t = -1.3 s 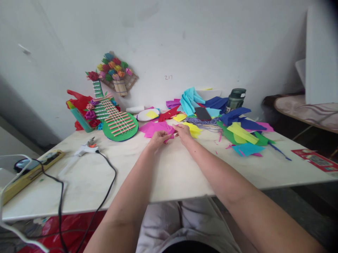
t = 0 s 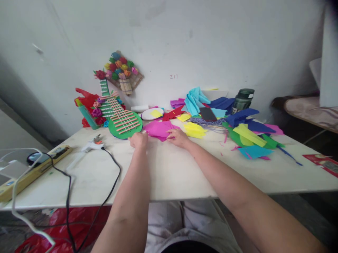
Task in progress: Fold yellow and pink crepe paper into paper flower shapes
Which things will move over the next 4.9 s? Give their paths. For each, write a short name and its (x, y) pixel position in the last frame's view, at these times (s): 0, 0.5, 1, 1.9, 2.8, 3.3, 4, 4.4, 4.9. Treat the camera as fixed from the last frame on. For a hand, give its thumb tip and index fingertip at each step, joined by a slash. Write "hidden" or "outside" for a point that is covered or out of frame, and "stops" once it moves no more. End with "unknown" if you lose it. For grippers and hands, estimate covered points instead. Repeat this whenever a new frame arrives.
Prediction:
pink crepe paper sheet: (161, 130) (161, 131) (160, 131) (158, 130) (167, 132) (169, 134) (171, 135) (170, 138) (169, 140)
left hand: (148, 132)/(146, 137) (148, 134)/(147, 132) (148, 130)/(149, 129) (140, 122)/(153, 122) (157, 123)/(160, 125) (162, 132)/(161, 129) (165, 135)/(166, 130) (156, 123)/(164, 128) (168, 134)/(166, 134)
right hand: (168, 139)/(166, 140) (167, 140)/(165, 134) (170, 134)/(166, 124) (172, 127)/(170, 131) (173, 127)/(173, 128) (178, 129)/(175, 127) (176, 128)/(175, 126) (174, 129)/(174, 128) (172, 133)/(173, 131)

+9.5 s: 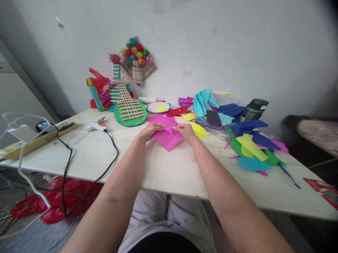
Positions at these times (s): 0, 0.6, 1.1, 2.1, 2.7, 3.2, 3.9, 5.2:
left hand: (165, 130)/(167, 128) (165, 129)/(168, 127) (168, 131)/(162, 132) (169, 132)/(165, 134) (167, 123)/(164, 126) (169, 124)/(166, 126) (169, 124)/(167, 127) (165, 122)/(163, 124)
right hand: (173, 127)/(175, 131) (173, 128)/(174, 130) (172, 127)/(175, 132) (172, 127)/(173, 131) (173, 125)/(173, 127) (171, 125)/(170, 125) (168, 130)/(171, 129) (172, 126)/(170, 122)

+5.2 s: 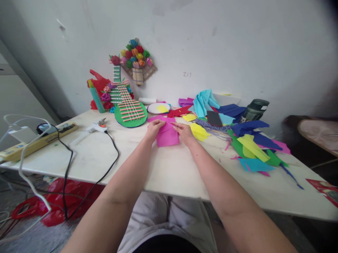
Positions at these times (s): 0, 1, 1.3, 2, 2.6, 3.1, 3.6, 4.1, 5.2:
left hand: (166, 123)/(163, 125) (165, 122)/(161, 126) (168, 123)/(164, 128) (168, 124)/(165, 128) (169, 125)/(164, 130) (168, 125)/(165, 129) (168, 124)/(164, 130) (170, 126)/(162, 130) (171, 128)/(163, 131)

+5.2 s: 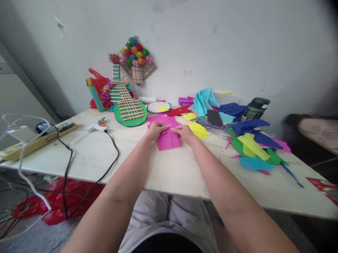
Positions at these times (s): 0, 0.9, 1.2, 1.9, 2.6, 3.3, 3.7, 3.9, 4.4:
pink crepe paper sheet: (169, 139) (170, 140) (171, 140) (171, 140) (169, 139) (169, 135) (170, 136) (170, 138) (169, 128)
left hand: (171, 127)/(163, 130) (172, 127)/(165, 130) (172, 127)/(166, 130) (171, 124)/(165, 130) (171, 123)/(163, 129) (166, 118)/(163, 124) unknown

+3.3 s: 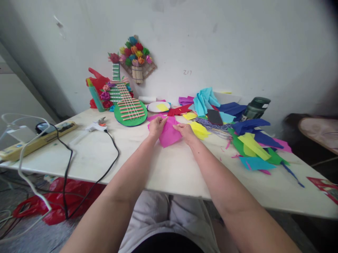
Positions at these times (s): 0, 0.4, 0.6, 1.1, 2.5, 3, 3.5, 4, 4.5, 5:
pink crepe paper sheet: (170, 135) (170, 136) (171, 138) (169, 128) (170, 130) (170, 130) (170, 131) (172, 132) stops
right hand: (173, 126)/(174, 128) (173, 126)/(175, 130) (173, 128)/(174, 131) (172, 125)/(173, 127) (173, 124)/(171, 121) (174, 128)/(169, 124) (175, 129)/(167, 126) (173, 123)/(173, 129) (171, 126)/(174, 131) (171, 127)/(176, 132)

